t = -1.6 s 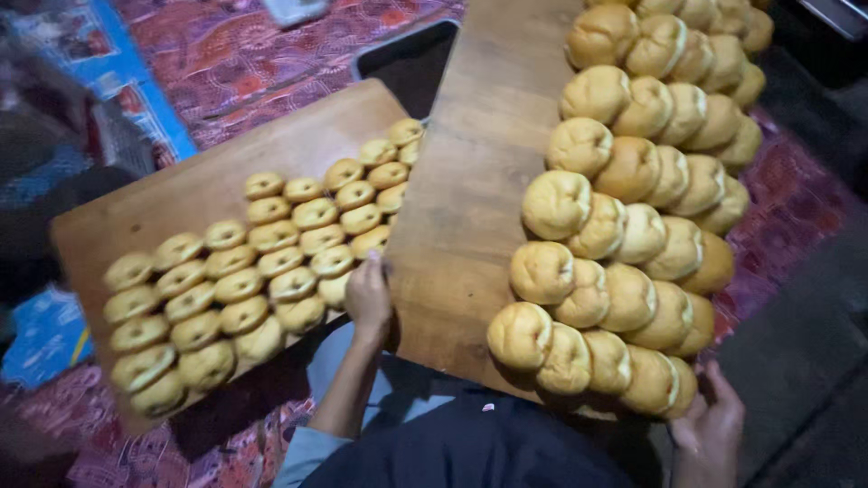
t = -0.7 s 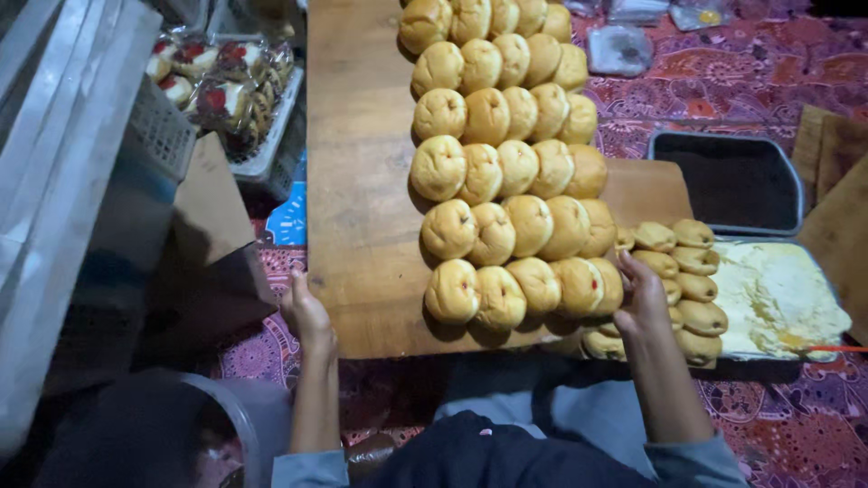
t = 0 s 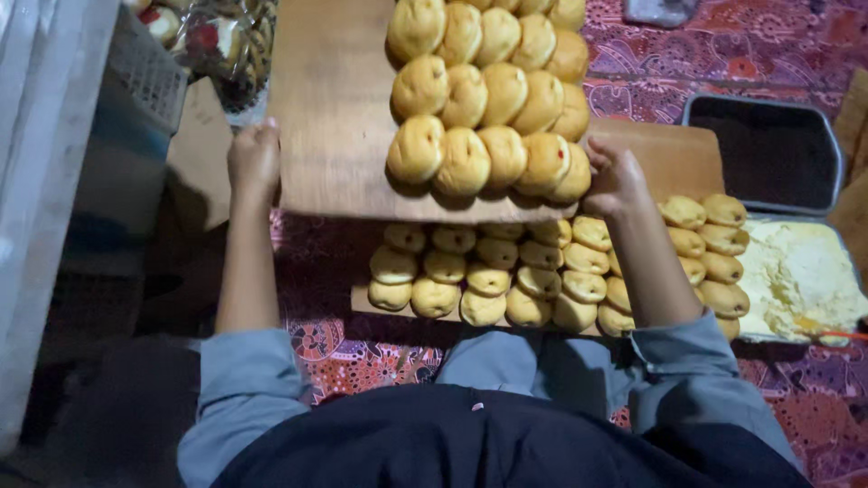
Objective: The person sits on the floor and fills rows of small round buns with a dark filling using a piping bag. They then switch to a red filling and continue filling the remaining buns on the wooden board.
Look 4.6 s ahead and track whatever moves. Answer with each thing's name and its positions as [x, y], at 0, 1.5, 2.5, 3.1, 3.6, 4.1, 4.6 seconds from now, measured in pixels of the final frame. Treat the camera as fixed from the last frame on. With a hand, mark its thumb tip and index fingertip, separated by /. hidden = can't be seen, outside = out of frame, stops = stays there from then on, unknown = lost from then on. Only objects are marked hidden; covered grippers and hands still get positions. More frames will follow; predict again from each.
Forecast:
piping bag of brown chocolate filling: hidden [367, 426] [481, 411] [509, 283] [504, 273] [497, 272] [512, 274]
left hand: [268, 124]/[271, 130] [350, 407]/[327, 430] [448, 379]/[474, 377] [494, 267]/[514, 266] [477, 253]/[504, 252] [466, 247]/[498, 245] [503, 258]/[521, 261]
right hand: [596, 138]/[583, 147] [447, 419]/[439, 422] [455, 351]/[450, 353] [466, 235]/[470, 242] [461, 234]/[474, 243] [461, 227]/[475, 236] [471, 227]/[485, 228]

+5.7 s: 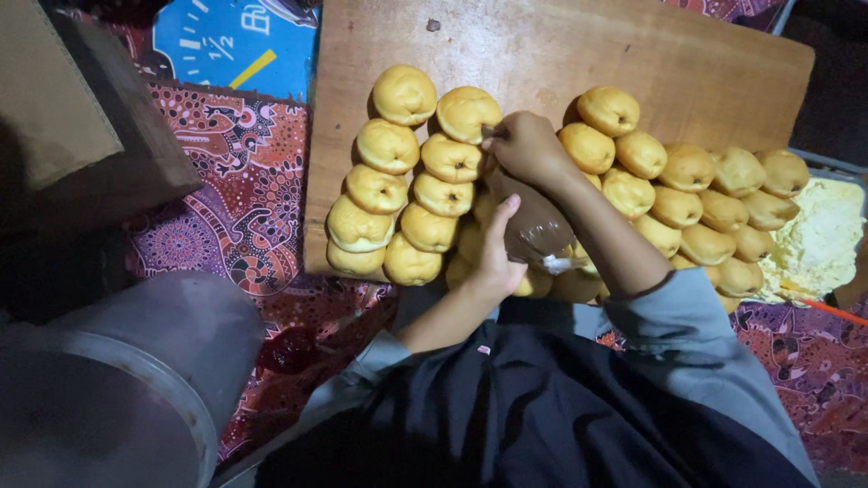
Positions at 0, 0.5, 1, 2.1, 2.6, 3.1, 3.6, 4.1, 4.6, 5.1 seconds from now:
piping bag of brown chocolate filling: [530, 217] [532, 218] [535, 219] [417, 353] [358, 360] [347, 339] [343, 342] [347, 339] [359, 328] [389, 358]
left hand: [511, 202]/[524, 189] [513, 202]/[526, 194] [516, 203]/[525, 195] [433, 367]/[412, 331] [369, 374]/[340, 346] [357, 348]/[332, 320] [347, 363]/[320, 328] [353, 362]/[322, 329] [368, 343]/[338, 318] [404, 371]/[375, 331]
right hand: [488, 144]/[494, 142] [486, 138]/[495, 140] [486, 145]/[498, 145] [383, 303]/[391, 281] [344, 304]/[349, 288] [345, 280]/[344, 277] [353, 272]/[346, 277] [363, 263]/[355, 279] [359, 261]/[353, 266] [364, 298]/[377, 290]

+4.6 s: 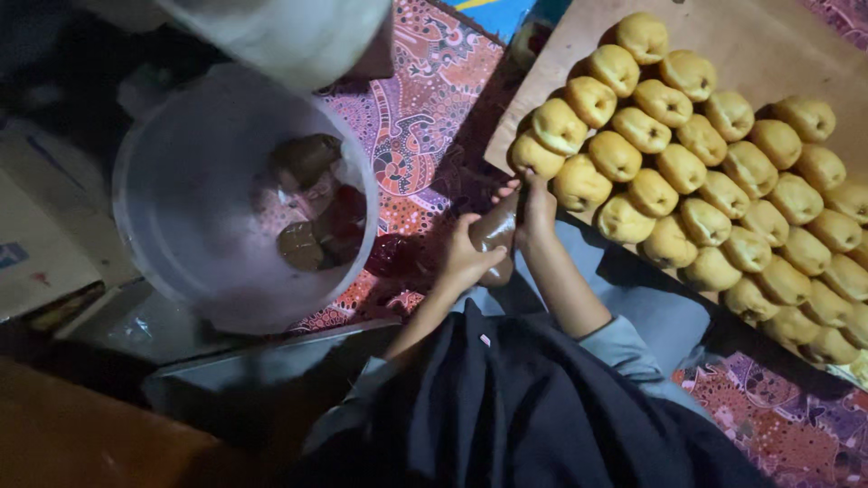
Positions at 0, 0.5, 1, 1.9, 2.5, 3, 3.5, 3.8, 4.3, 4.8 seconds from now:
piping bag of brown chocolate filling: [496, 235] [533, 256] [547, 237] [542, 221] [588, 225] [596, 196] [601, 190] [598, 192] [629, 192] [628, 175]
left hand: [503, 248]/[481, 219] [549, 268]/[526, 230] [565, 243]/[553, 218] [556, 215]/[556, 209] [602, 224]/[596, 212] [608, 184]/[600, 183] [610, 170]/[600, 162] [608, 171]/[601, 166] [635, 176]/[624, 177] [639, 150]/[635, 150]
right hand: [526, 171]/[517, 175] [538, 188]/[547, 189] [547, 167]/[552, 176] [544, 145]/[552, 161] [582, 150]/[597, 152] [575, 126]/[593, 138] [569, 120]/[578, 134] [574, 120]/[582, 138] [604, 118]/[616, 109] [596, 102]/[611, 114]

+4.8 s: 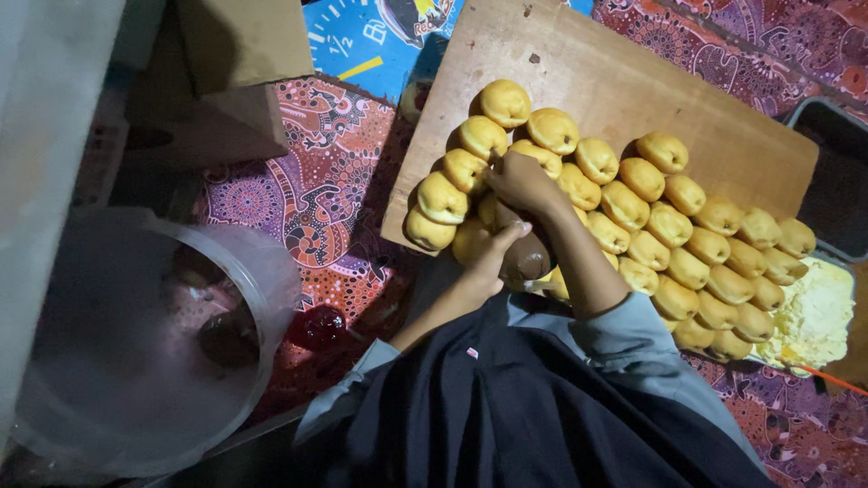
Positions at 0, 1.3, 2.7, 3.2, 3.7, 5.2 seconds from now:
piping bag of brown chocolate filling: [523, 241] [540, 237] [539, 181] [532, 175] [530, 238] [340, 294]
left hand: [525, 227]/[524, 220] [545, 229]/[543, 224] [543, 181]/[544, 180] [541, 184]/[542, 175] [540, 259]/[505, 225] [313, 319]/[291, 330]
right hand: [485, 170]/[503, 176] [510, 170]/[519, 169] [515, 123]/[528, 129] [521, 112]/[530, 124] [519, 201]/[522, 177] [437, 320]/[433, 313]

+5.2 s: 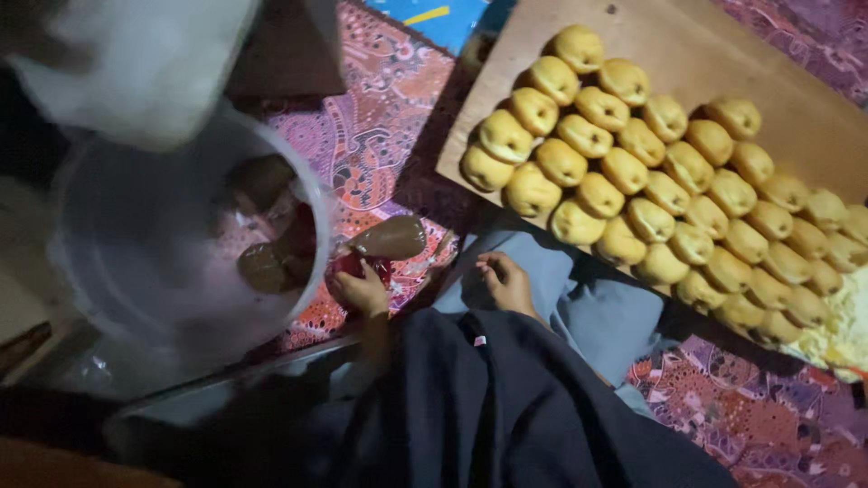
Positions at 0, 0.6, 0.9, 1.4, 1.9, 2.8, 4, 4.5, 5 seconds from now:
piping bag of red jam: [353, 275] [537, 364] [606, 381] [617, 376] [622, 370] [598, 338] [593, 336] [612, 350] [644, 320]
left hand: [363, 259]/[341, 267] [523, 327]/[501, 306] [599, 346]/[591, 321] [613, 351]/[608, 314] [598, 356]/[596, 333] [589, 329]/[579, 302] [597, 326]/[587, 299] [599, 341]/[588, 311] [620, 312]/[611, 293]
right hand: [486, 268]/[482, 260] [524, 365]/[527, 304] [558, 367]/[555, 329] [574, 363]/[573, 336] [624, 332]/[617, 318] [565, 275]/[562, 277] [574, 256]/[567, 271] [586, 291]/[578, 286] [605, 266]/[609, 256]

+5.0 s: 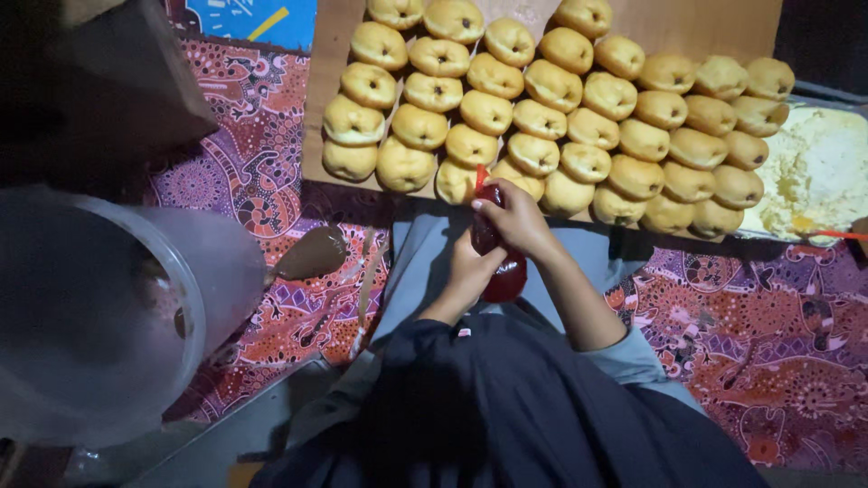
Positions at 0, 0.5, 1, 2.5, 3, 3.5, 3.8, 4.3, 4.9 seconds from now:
piping bag of red jam: [498, 249] [503, 234] [504, 232] [519, 225] [530, 203] [530, 200] [532, 195] [536, 195] [546, 205]
left hand: [508, 243]/[499, 226] [513, 224]/[508, 203] [515, 222]/[511, 204] [536, 226]/[532, 209] [542, 193]/[539, 181] [541, 186]/[543, 177] [539, 176]/[540, 168] [552, 188]/[550, 179] [565, 199]/[565, 189]
right hand: [476, 203]/[482, 191] [482, 182]/[494, 188] [486, 180]/[498, 187] [496, 187]/[503, 184] [503, 162]/[517, 168] [501, 158]/[517, 166] [498, 145]/[516, 160] [498, 132]/[509, 148] [505, 145]/[516, 150]

